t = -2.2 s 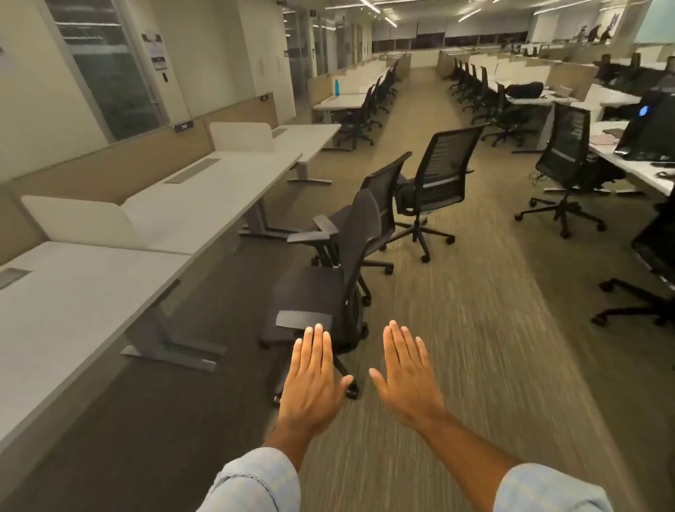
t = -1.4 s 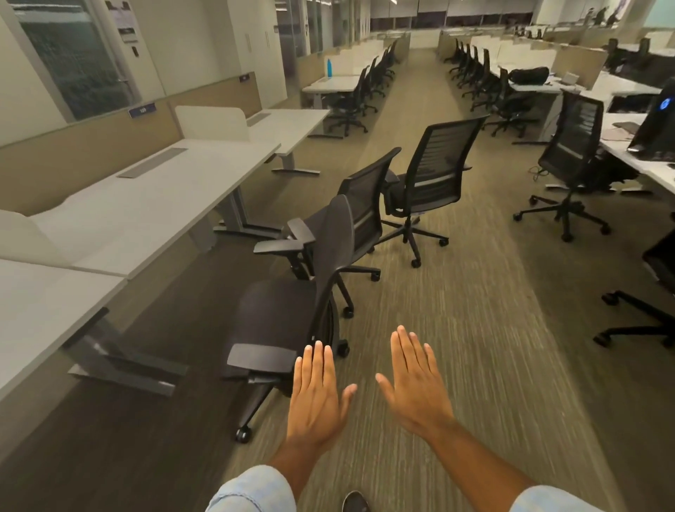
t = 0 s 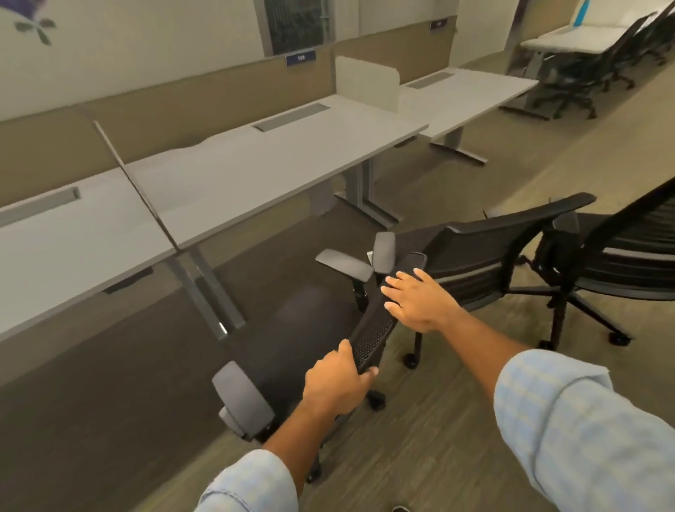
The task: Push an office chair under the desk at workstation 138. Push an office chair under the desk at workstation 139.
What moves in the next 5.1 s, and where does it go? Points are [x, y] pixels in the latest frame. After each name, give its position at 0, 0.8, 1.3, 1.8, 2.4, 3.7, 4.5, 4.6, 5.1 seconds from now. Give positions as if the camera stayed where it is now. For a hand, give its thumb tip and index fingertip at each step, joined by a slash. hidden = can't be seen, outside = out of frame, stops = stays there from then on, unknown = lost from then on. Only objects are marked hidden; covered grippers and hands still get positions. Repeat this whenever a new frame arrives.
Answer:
black office chair with grey armrests: [322, 354] [278, 384] [193, 420] [89, 444] outside outside outside outside outside
left hand: [374, 367]/[345, 339] [258, 417]/[245, 405] [126, 448]/[110, 485] outside outside outside outside outside outside
right hand: [387, 302]/[383, 285] [290, 369]/[316, 376] [171, 416]/[208, 417] [50, 437]/[87, 444] outside/[1, 405] outside outside outside outside/[33, 310]

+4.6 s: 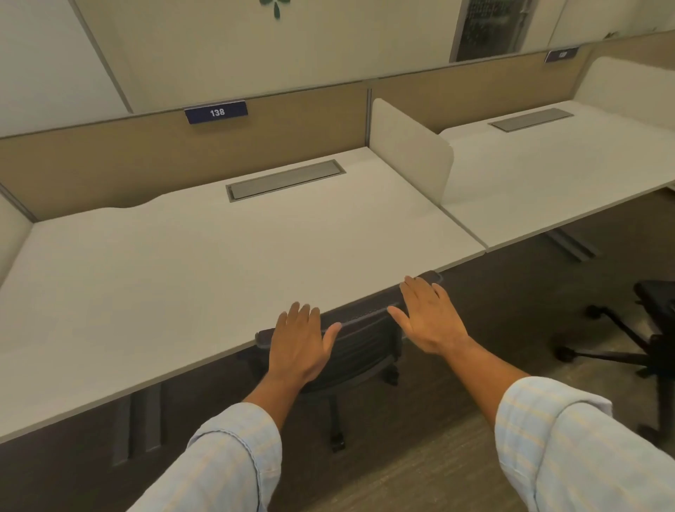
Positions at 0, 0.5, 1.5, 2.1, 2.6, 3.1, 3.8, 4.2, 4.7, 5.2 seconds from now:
black office chair with grey armrests: [351, 350] [319, 341] stops
black mesh-back office chair: [649, 338] [649, 338] [649, 338] [649, 338] [649, 338] outside outside outside outside outside
left hand: [335, 321]/[313, 319] [445, 345]/[416, 298] outside outside outside outside outside outside outside outside
right hand: [391, 305]/[404, 282] [475, 340]/[497, 304] outside outside outside outside outside outside outside outside

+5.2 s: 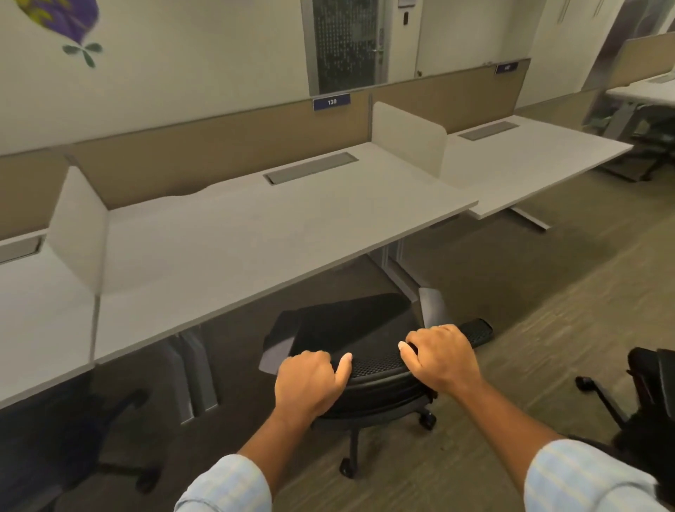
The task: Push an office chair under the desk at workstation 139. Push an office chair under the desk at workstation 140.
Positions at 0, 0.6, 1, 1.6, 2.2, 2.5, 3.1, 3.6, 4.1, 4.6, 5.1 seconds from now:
black mesh-back office chair: [364, 369] [323, 350] [314, 338] [294, 334] [283, 334] [284, 336] [283, 323] stops
left hand: [349, 355]/[321, 386] [306, 326]/[285, 360] [289, 304]/[273, 334] [256, 286]/[247, 311] [238, 280]/[227, 307] [237, 280]/[229, 303] [258, 268]/[241, 256] [348, 272]/[334, 248] [520, 342]/[494, 303] outside outside
right hand: [402, 340]/[421, 356] [350, 305]/[369, 318] [330, 282]/[350, 294] [299, 267]/[318, 278] [282, 261]/[299, 273] [281, 263]/[298, 275] [286, 270]/[298, 247] [363, 282]/[382, 258] [529, 346]/[553, 323] outside outside

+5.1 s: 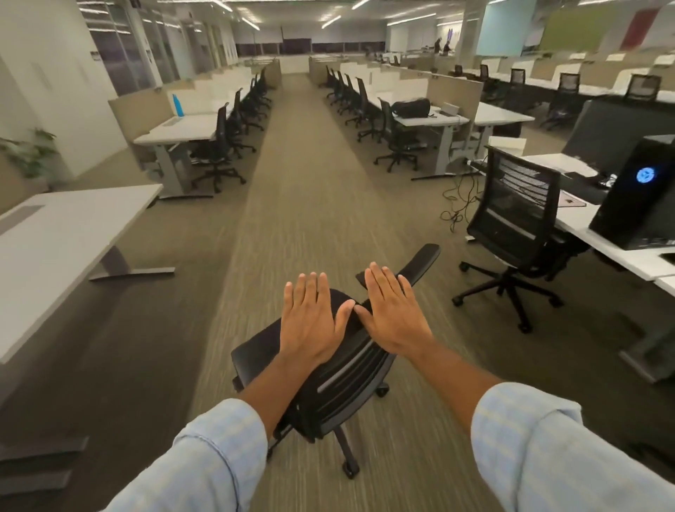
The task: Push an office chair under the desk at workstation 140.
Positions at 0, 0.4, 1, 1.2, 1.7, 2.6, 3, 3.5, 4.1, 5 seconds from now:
black mesh-back office chair: [332, 369] [335, 343] [363, 317] [367, 310] [324, 281] [228, 256] [199, 235] [172, 213] [136, 204] [118, 194]
left hand: [350, 298]/[321, 279] [385, 299]/[362, 295] [378, 290]/[356, 317] [370, 283]/[347, 316] [321, 258]/[301, 290] [222, 230]/[208, 257] [186, 220]/[175, 245] [153, 207]/[144, 230] [122, 199]/[114, 216] [98, 192]/[97, 206]
right hand: [359, 304]/[372, 273] [390, 278]/[396, 261] [389, 267]/[400, 276] [381, 262]/[391, 272] [338, 242]/[346, 251] [245, 218]/[254, 225] [207, 206]/[218, 215] [172, 195]/[183, 204] [139, 186]/[148, 192] [111, 181]/[121, 184]

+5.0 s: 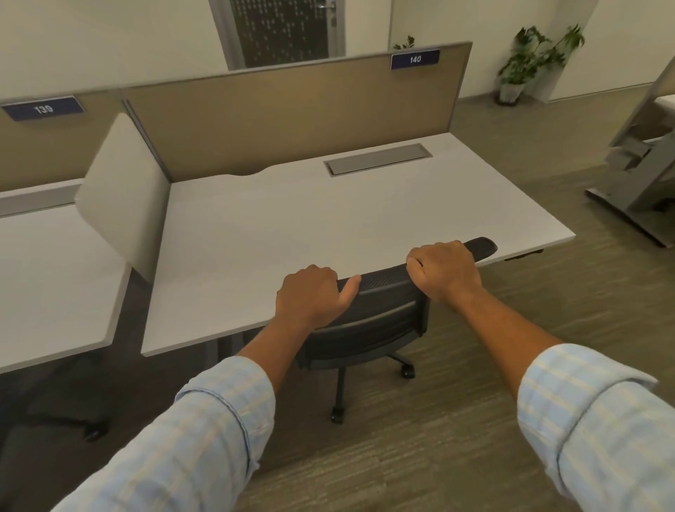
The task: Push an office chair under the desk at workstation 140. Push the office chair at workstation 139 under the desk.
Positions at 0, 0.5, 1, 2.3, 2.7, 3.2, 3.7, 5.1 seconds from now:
black mesh-back office chair: [26, 412] [26, 412] [26, 412] [26, 412] [26, 412] [26, 412] [26, 412] outside
black mesh-back office chair: [367, 319] [371, 320] [369, 325] [316, 337] stops
left hand: [357, 277]/[325, 303] [359, 274]/[330, 300] [351, 272]/[322, 299] outside outside outside outside outside
right hand: [416, 259]/[425, 275] [417, 256]/[423, 274] [413, 253]/[418, 260] outside/[18, 346] outside outside outside outside

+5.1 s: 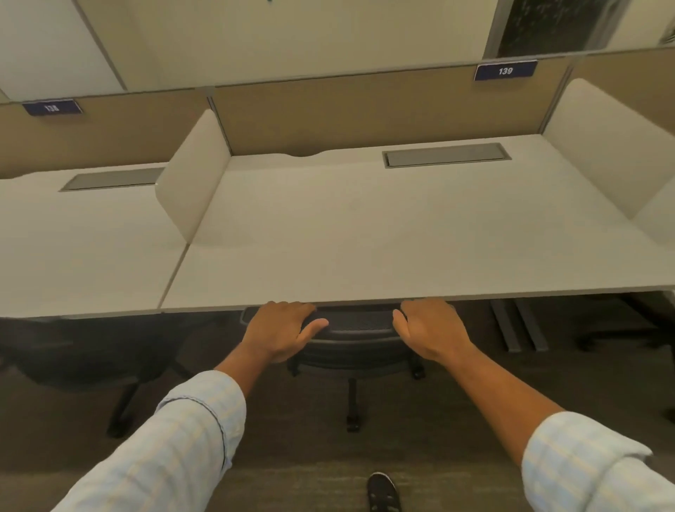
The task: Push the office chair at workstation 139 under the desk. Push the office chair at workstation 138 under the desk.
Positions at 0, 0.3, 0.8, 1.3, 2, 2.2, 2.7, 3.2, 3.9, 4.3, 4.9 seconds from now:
black mesh-back office chair: [353, 346] [359, 357] [372, 357] [386, 347] [395, 340] [397, 340] [402, 333] [402, 333] [402, 333] [402, 333] hidden
left hand: [324, 317]/[309, 316] [338, 334]/[317, 336] [361, 339]/[338, 330] [390, 316]/[362, 313] [401, 306]/[370, 310] [397, 304]/[376, 294] [398, 325]/[373, 287] [295, 364]/[279, 314] [73, 394]/[69, 346] outside/[9, 305] outside
right hand: [394, 310]/[412, 328] [417, 324]/[431, 344] [442, 324]/[455, 345] [466, 303]/[478, 324] [475, 292]/[486, 314] [472, 292]/[474, 294] [425, 312]/[436, 276] [317, 340]/[337, 298] [110, 364]/[142, 314] [44, 323]/[76, 282] outside

